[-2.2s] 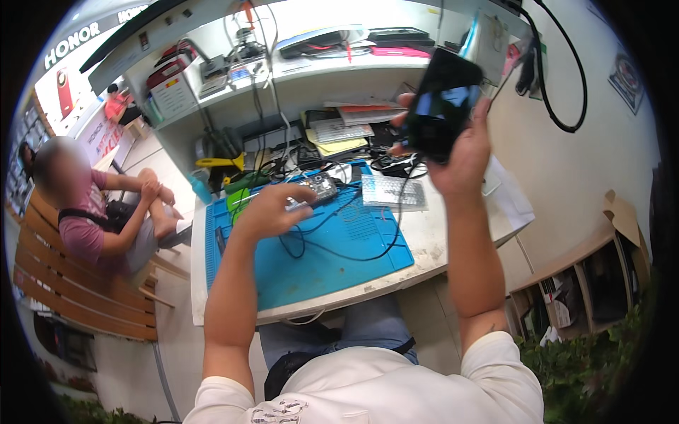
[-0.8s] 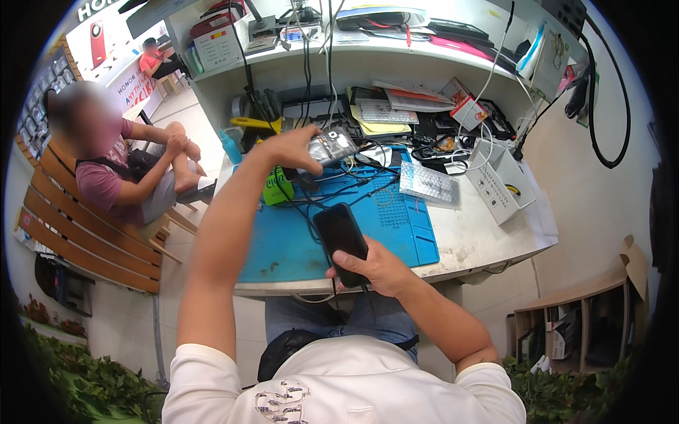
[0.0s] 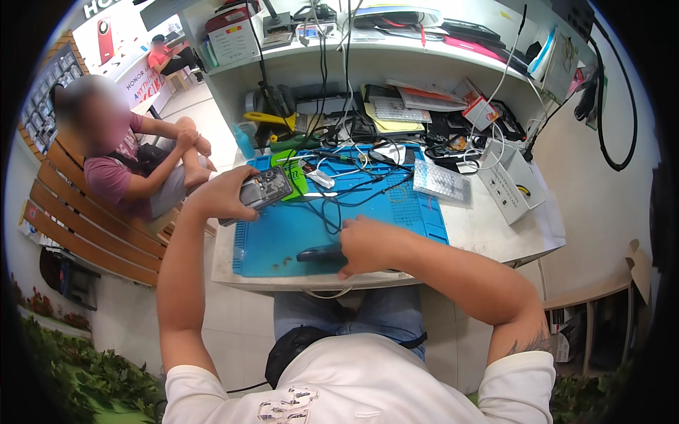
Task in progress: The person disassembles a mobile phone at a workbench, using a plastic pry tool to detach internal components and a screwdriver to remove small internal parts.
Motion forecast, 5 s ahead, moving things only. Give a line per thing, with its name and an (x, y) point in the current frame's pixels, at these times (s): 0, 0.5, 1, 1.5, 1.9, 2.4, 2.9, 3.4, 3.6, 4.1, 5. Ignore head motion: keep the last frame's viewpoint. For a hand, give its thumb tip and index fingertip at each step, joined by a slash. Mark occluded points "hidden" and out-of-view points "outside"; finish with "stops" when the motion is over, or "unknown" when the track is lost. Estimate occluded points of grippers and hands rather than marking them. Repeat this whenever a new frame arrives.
black smartphone: (324, 254) (375, 155) (422, 108) (411, 123) stops
opened phone with exposed internals: (259, 191) (285, 167) (295, 203) (323, 238) (313, 240) (319, 239) (315, 242) (341, 231) (337, 232) (336, 234) (277, 207)
black charging cable: (334, 217) (364, 234) (375, 200) (380, 212) (362, 198) (359, 183) (350, 188) (343, 189) (357, 191) stops
small silvery tube with dark end: (319, 177) (319, 177) (319, 177) (319, 177) (319, 177) (319, 177) (316, 163) (303, 135) stops
left hand: (255, 217)/(258, 174) (281, 193)/(282, 154) (286, 230)/(293, 186) (308, 263)/(326, 220) (298, 267)/(313, 224) (306, 262)/(323, 218) (304, 265)/(319, 222) (329, 255)/(348, 211) (310, 257)/(324, 209) (311, 260)/(319, 216) (258, 237)/(259, 195)
right hand: (341, 280)/(357, 260) (371, 180)/(387, 170) (411, 110)/(422, 121) (405, 105)/(420, 105) (353, 215)/(356, 205) (360, 185)/(359, 173) (338, 169)/(337, 166) (359, 201)/(350, 173) (363, 251)/(358, 208) (359, 253)/(353, 216) (386, 237)/(381, 193)

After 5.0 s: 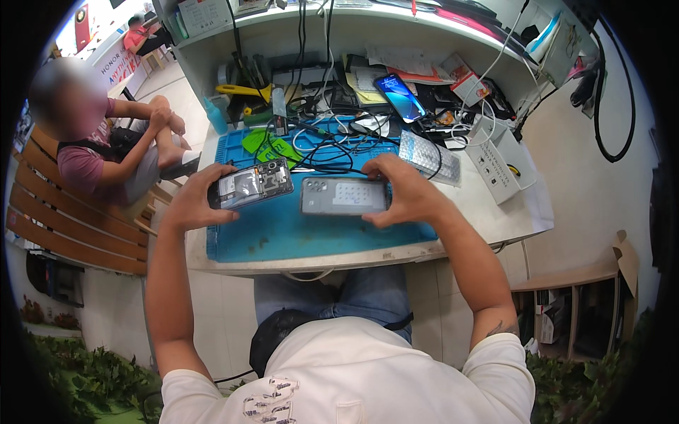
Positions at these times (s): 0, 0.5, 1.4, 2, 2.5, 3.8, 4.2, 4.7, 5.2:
opened phone with exposed internals: (251, 184) (281, 193) (325, 210) (325, 210) (325, 210) (318, 210) (319, 210) (318, 211) (324, 208)
grey phone back cover with white label: (345, 197) (302, 134) (298, 145) stops
black and green screwdriver: hidden hidden hidden hidden (292, 90) (258, 199) (271, 210) (271, 199) (265, 202)
left hand: (233, 218)/(233, 171) (260, 226)/(264, 179) (296, 143)/(305, 129) (298, 125)/(304, 117) (300, 97)/(299, 89) (280, 215)/(245, 171) (286, 221)/(280, 188) (282, 211)/(285, 180) (278, 211)/(278, 179)
right hand: (369, 215)/(364, 167) (321, 148)/(318, 110) (376, 219)/(380, 201) (378, 211)/(380, 199) (368, 215)/(373, 195) (325, 250)/(323, 221) (327, 247)/(323, 221) (319, 245)/(317, 226) (375, 131)/(399, 111)

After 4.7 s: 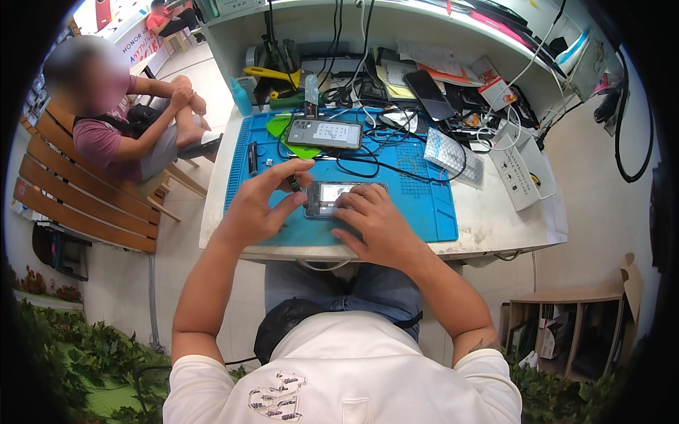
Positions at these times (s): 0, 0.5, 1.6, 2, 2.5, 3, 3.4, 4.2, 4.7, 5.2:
black and green screwdriver: (294, 184) (288, 187) (293, 187) (290, 188) (290, 191) (274, 177) (273, 175) (287, 169) (301, 167) (304, 163)
left hand: (304, 198)/(311, 165) (300, 197)/(303, 165) (306, 202)/(315, 159) (302, 202)/(310, 162) (305, 208)/(314, 162) (295, 189)/(272, 141) (293, 182)/(267, 138) (308, 180)/(292, 136) (311, 178)/(320, 138) (318, 176)/(327, 144)
right hand: (338, 236)/(337, 215) (402, 126)/(426, 108) (329, 215)/(332, 205) (326, 221)/(325, 211) (326, 223)/(322, 212) (315, 211)/(319, 203) (337, 132)/(339, 124) (328, 226)/(327, 185) stops

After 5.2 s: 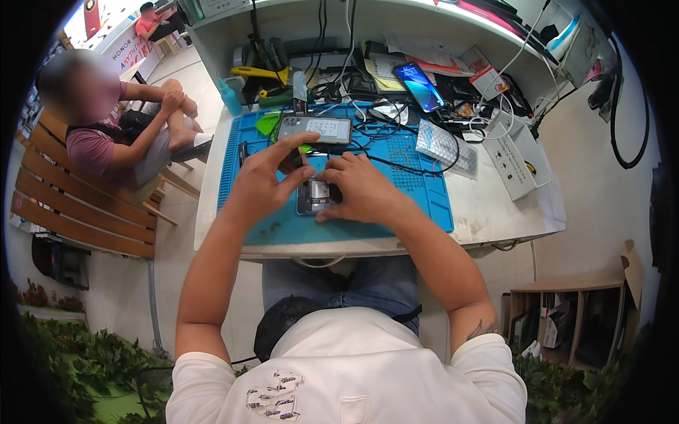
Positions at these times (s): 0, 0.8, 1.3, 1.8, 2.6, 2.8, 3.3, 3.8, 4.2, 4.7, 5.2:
left hand: (309, 173)/(317, 140) (311, 177)/(316, 142) (306, 177)/(312, 146) (310, 179)/(305, 148) (311, 179)/(311, 153) (310, 176)/(310, 149) (309, 177)/(302, 148) (311, 178)/(302, 150) (314, 177)/(305, 151) (309, 177)/(302, 152) (309, 180)/(300, 156)
right hand: (322, 224)/(319, 181) (321, 224)/(319, 181) (322, 223)/(318, 180) (323, 223)/(319, 182) (322, 223)/(319, 182) (322, 224)/(318, 181) (360, 224)/(355, 173) (362, 222)/(357, 174) (361, 221)/(357, 175) (352, 222)/(351, 174) (328, 200)/(326, 181)

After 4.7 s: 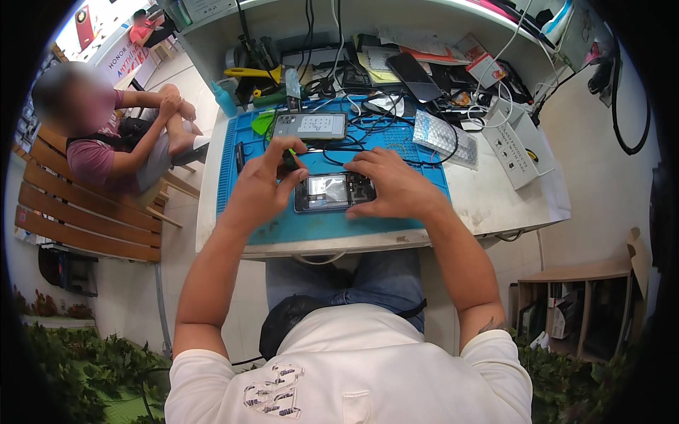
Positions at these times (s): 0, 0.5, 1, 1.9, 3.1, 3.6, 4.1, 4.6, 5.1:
black and green screwdriver: (290, 159) (289, 164) (292, 165) (267, 169) (274, 166) (282, 171) (282, 168) (281, 167) (289, 161)
left hand: (305, 175)/(297, 150) (305, 177)/(295, 154) (304, 175)/(305, 147) (287, 177)/(269, 130) (297, 174)/(278, 132) (299, 181)/(294, 139) (300, 180)/(291, 137) (299, 178)/(294, 138) (302, 173)/(308, 132)
right hand: (351, 218)/(349, 170) (326, 197)/(324, 178) (321, 190)/(317, 187) (312, 195)/(314, 190) (325, 197)/(318, 177) stops

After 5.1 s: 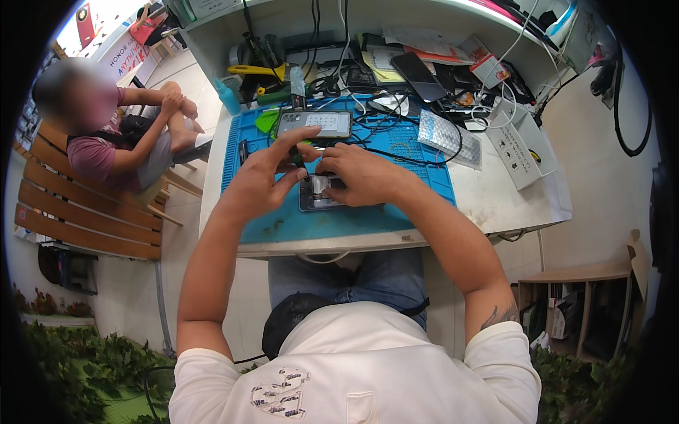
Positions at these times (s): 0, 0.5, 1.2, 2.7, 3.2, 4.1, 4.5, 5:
black and green screwdriver: (295, 158) (296, 159) (278, 159) (266, 165) (268, 147) (289, 153) (293, 149) (297, 146)
left hand: (308, 171)/(315, 129) (309, 173)/(313, 132) (302, 171)/(286, 125) (287, 168)/(262, 129) (290, 150)/(261, 109) (308, 162)/(299, 119) (309, 161)/(307, 121) (303, 156)/(312, 118)
right hand: (329, 194)/(322, 176) (329, 194)/(323, 177) (319, 190)/(316, 185) (329, 120)/(329, 117) (332, 133)/(331, 129) (325, 217)/(322, 176) stops

